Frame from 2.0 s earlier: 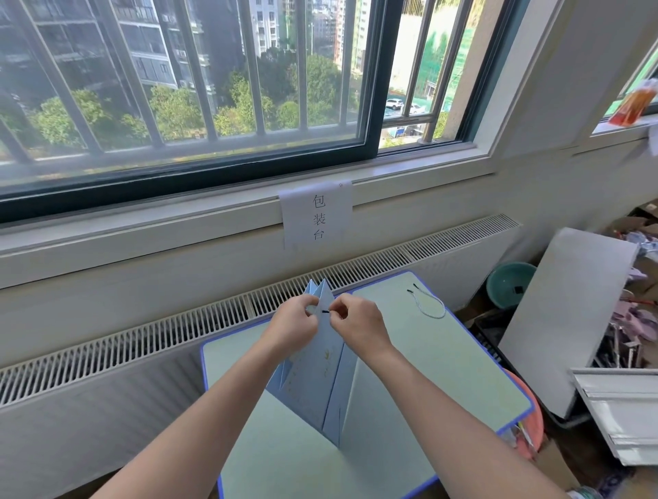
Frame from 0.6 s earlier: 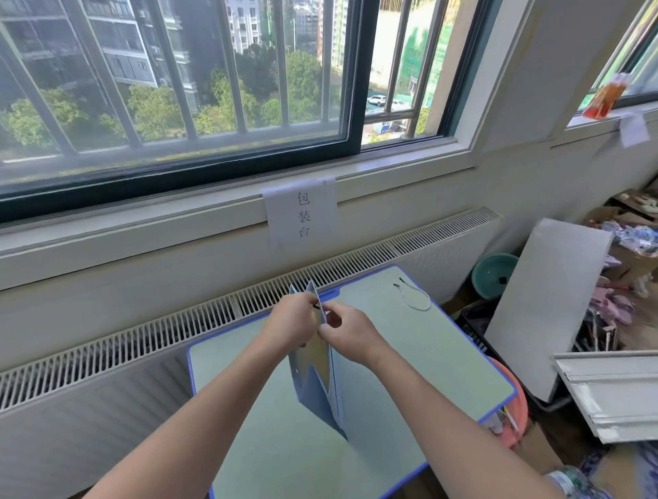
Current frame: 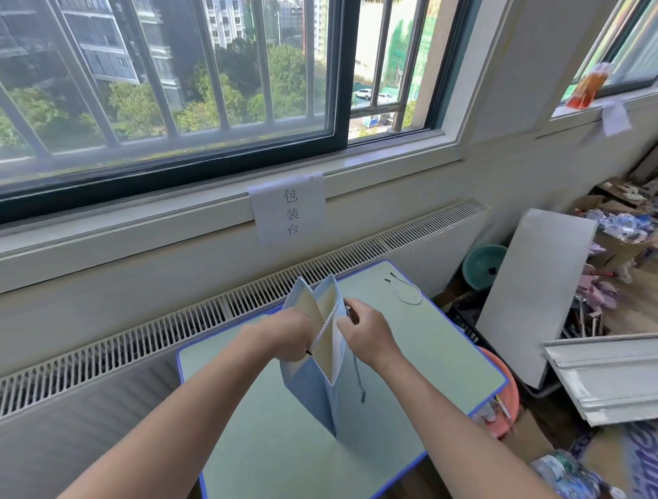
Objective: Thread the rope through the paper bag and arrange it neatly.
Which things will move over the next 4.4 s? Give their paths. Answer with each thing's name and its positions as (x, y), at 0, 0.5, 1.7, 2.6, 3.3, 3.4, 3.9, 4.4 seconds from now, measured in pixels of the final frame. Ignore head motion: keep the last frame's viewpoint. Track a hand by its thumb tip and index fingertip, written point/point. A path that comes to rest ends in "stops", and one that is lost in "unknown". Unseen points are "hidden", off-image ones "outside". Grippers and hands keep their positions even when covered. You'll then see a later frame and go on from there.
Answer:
light blue paper bag: (317, 360) (321, 364) (304, 358) (303, 350) (305, 340) (306, 340) (326, 318) (345, 363)
pale blue rope handle: (353, 350) (330, 325) (313, 319) (309, 320) (322, 310) (323, 309) (337, 293) hidden
left hand: (295, 340)/(295, 348) (308, 316)/(303, 332) (289, 317)/(297, 302) (288, 314)/(292, 301) (294, 330)/(289, 338) (286, 326)/(284, 333) (279, 310)/(304, 306) (333, 295)/(335, 297)
right hand: (344, 319)/(344, 323) (329, 327)/(323, 314) (303, 345)/(300, 344) (296, 340)/(301, 345) (304, 335)/(313, 329) (308, 333)/(316, 325) (344, 316)/(344, 292) (385, 284)/(380, 291)

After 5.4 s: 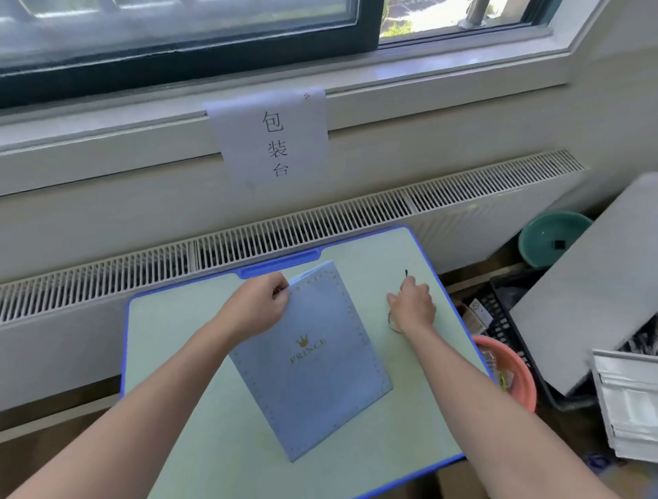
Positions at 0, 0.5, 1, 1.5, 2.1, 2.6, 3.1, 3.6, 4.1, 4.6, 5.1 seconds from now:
light blue paper bag: (311, 360) (279, 374) (247, 376) (239, 379) (240, 374) (260, 374) (264, 377) (253, 364) (259, 355) (255, 346) (252, 341)
pale blue rope handle: (396, 314) (369, 321) (278, 309) (261, 303) (251, 313) (286, 339) (284, 319) (282, 304) (296, 281) (266, 295) (246, 303)
left hand: (284, 287)/(285, 298) (258, 302)/(254, 311) (236, 300)/(257, 289) (232, 303)/(256, 293) (216, 303)/(257, 283) (243, 307)/(255, 303) (265, 296)/(269, 313) (239, 290)/(253, 283) (235, 298)/(250, 285) (224, 294)/(241, 276) (221, 294)/(240, 279)
right hand: (394, 293)/(405, 290) (350, 304)/(340, 300) (278, 301)/(275, 300) (264, 295)/(261, 295) (232, 314)/(254, 280) (281, 316)/(279, 293) (275, 315)/(277, 296) (304, 336)/(299, 338) (306, 313)/(306, 327) (251, 337)/(259, 330) (241, 341)/(244, 346)

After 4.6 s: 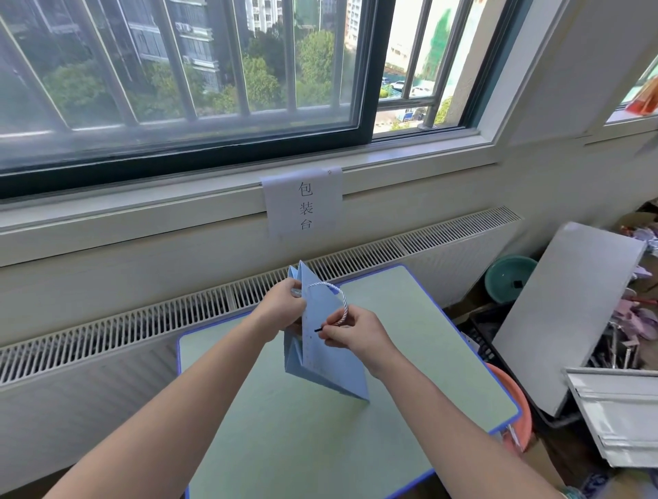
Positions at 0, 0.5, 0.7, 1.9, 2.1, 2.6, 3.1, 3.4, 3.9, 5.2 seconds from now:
light blue paper bag: (323, 342) (321, 338) (321, 334) (334, 322) (335, 322) (331, 325) (323, 322) (318, 324) (339, 322) (348, 312)
pale blue rope handle: hidden hidden hidden (302, 275) (305, 272) (309, 274) (304, 271) hidden hidden (330, 300)
pale blue rope handle: (339, 294) (328, 299) (325, 298) (355, 294) (354, 300) (366, 305) (379, 324) (365, 325) hidden hidden
left hand: (300, 302)/(308, 290) (298, 303)/(307, 293) (292, 302)/(304, 300) (306, 300)/(314, 272) (303, 296)/(318, 297) (299, 300)/(312, 294) (292, 297)/(306, 294) (299, 293)/(309, 301) (328, 300)/(337, 281) (323, 270)/(316, 255)
right hand: (324, 332)/(330, 325) (318, 334)/(322, 336) (307, 326)/(320, 332) (354, 314)/(347, 302) (352, 303)/(349, 300) (364, 298)/(359, 300) (382, 326)/(380, 319) (372, 328)/(366, 330) (341, 289)/(344, 299) (371, 285)/(375, 299)

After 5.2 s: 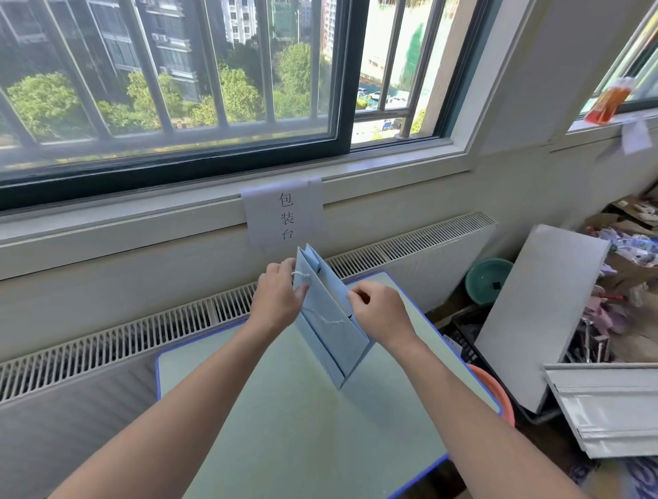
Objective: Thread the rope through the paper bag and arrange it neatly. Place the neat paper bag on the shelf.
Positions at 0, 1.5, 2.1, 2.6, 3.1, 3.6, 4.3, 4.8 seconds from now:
light blue paper bag: (331, 321) (337, 360) (316, 407) (316, 399) (315, 384) (314, 385) (293, 339) (102, 402)
pale blue rope handle: (313, 310) (336, 345) (317, 389) (317, 385) (315, 372) (314, 372) (286, 328) (86, 384)
left hand: (304, 280)/(297, 265) (296, 297)/(292, 294) (296, 364)/(295, 353) (306, 368)/(298, 351) (305, 381)/(300, 360) (311, 407)/(307, 383) (250, 333)/(235, 318) (30, 410)/outside
right hand: (352, 293)/(356, 307) (369, 298)/(376, 292) (352, 356)/(348, 341) (327, 361)/(331, 342) (331, 375)/(333, 358) (339, 391)/(345, 370) (337, 318)/(337, 326) (154, 343)/(155, 310)

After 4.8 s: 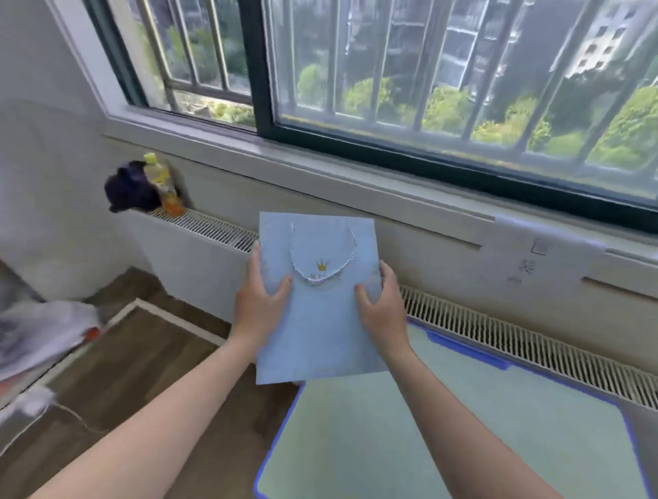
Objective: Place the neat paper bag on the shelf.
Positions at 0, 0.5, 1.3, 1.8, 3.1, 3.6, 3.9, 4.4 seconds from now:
light blue paper bag: (320, 297) (91, 260) outside outside outside outside outside outside
pale blue rope handle: (320, 280) (80, 241) outside outside outside outside outside outside
left hand: (294, 272)/(264, 239) (38, 248)/outside outside outside outside outside outside outside
right hand: (365, 285)/(377, 264) (132, 230)/(151, 201) outside outside outside outside outside outside

